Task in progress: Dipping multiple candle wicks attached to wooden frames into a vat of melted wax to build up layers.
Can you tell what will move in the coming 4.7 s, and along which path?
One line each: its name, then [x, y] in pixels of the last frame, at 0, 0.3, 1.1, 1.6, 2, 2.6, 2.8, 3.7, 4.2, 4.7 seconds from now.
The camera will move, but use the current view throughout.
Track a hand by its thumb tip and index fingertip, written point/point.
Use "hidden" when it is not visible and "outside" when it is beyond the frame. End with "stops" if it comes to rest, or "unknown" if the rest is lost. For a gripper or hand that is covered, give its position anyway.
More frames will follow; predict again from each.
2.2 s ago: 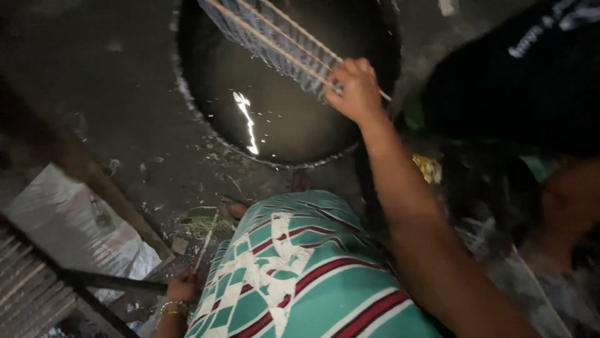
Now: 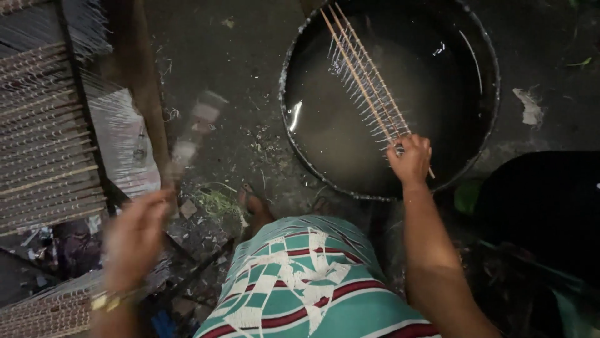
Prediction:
bunch of wooden rods with hanging wicks: [367, 80] [369, 84] [374, 83] [372, 86] [382, 76] [441, 14] outside outside outside outside
wax-coated wooden stick: [178, 169] [208, 233] [213, 240] [203, 249] [219, 170] [344, 125] [366, 105] [311, 95] [316, 102] [276, 87]
left hand: [162, 209]/[170, 198] [204, 243]/[203, 245] [207, 255]/[207, 256] [198, 265]/[197, 270] [207, 191]/[213, 181] [319, 135]/[334, 121] [343, 118]/[359, 101] [287, 105]/[299, 97] [300, 108]/[306, 106] [252, 101]/[261, 85]
right hand: [392, 146]/[395, 143] [393, 149]/[395, 145] [389, 148]/[394, 145] [388, 148]/[391, 145] [419, 140]/[425, 134] [503, 109]/[516, 95] [511, 100]/[527, 88] [555, 65]/[589, 48] [544, 69]/[572, 54] [535, 77]/[565, 58]

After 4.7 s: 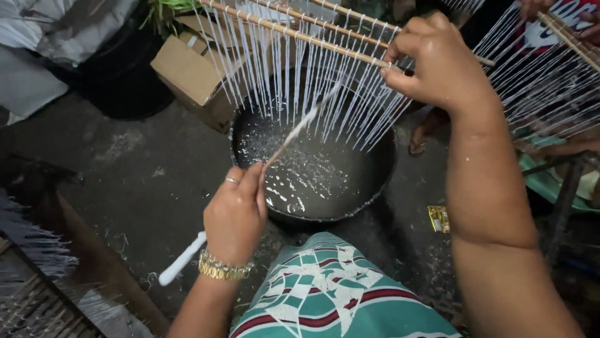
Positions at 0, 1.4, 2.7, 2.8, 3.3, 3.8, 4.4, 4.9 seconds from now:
bunch of wooden rods with hanging wicks: [314, 52] [316, 59] [335, 51] [334, 52] [331, 64] [343, 60] [340, 63] [348, 62]
wax-coated wooden stick: [270, 161] [308, 182] [263, 193] [258, 186] [275, 147] [262, 193] [247, 147] [258, 175]
left hand: [261, 178]/[260, 166] [301, 191]/[303, 189] [257, 201]/[261, 203] [254, 197]/[257, 194] [273, 157]/[273, 149] [251, 205]/[254, 211] [244, 162]/[240, 149] [256, 183]/[258, 183]
right hand: [387, 73]/[390, 60] [380, 71]/[386, 61] [415, 69]/[424, 56] [416, 71]/[424, 59] [419, 93]/[427, 81] [441, 86]/[448, 69] [445, 98]/[452, 83] [445, 91]/[453, 78]

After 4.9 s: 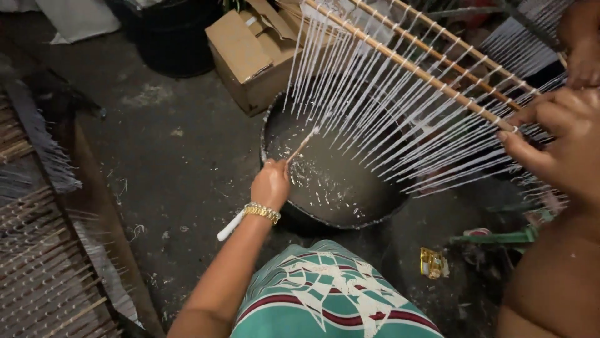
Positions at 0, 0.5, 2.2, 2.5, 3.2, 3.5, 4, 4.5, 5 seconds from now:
bunch of wooden rods with hanging wicks: [417, 80] [409, 90] hidden [197, 281] outside outside outside outside outside
wax-coated wooden stick: [289, 160] [247, 198] outside outside outside outside outside outside outside
left hand: [285, 167]/[286, 167] [240, 208]/[241, 213] outside outside outside outside outside outside outside

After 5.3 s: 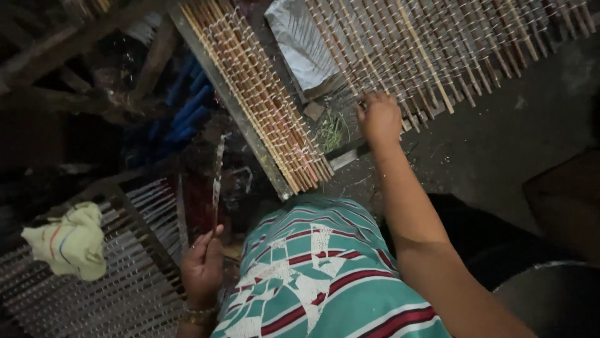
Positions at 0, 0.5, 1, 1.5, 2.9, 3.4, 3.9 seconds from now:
bunch of wooden rods with hanging wicks: [349, 47] [274, 95] stops
wax-coated wooden stick: [216, 199] [201, 189] [189, 186] [194, 183] [180, 192] [162, 188] [118, 133]
bunch of wooden rods with hanging wicks: hidden [276, 91] [291, 88] [291, 87] [287, 88] [282, 75] [278, 58]
left hand: [216, 241]/[220, 227] [195, 231]/[201, 216] [179, 228]/[189, 214] [182, 225]/[193, 212] [175, 240]/[181, 223] [157, 233]/[167, 215] [118, 180]/[131, 167]
right hand: [355, 107]/[363, 102] [317, 167]/[320, 141] [349, 144]/[352, 132] [339, 152]/[340, 140] [326, 138]/[323, 127] [308, 135]/[318, 130] [321, 134]/[327, 127]

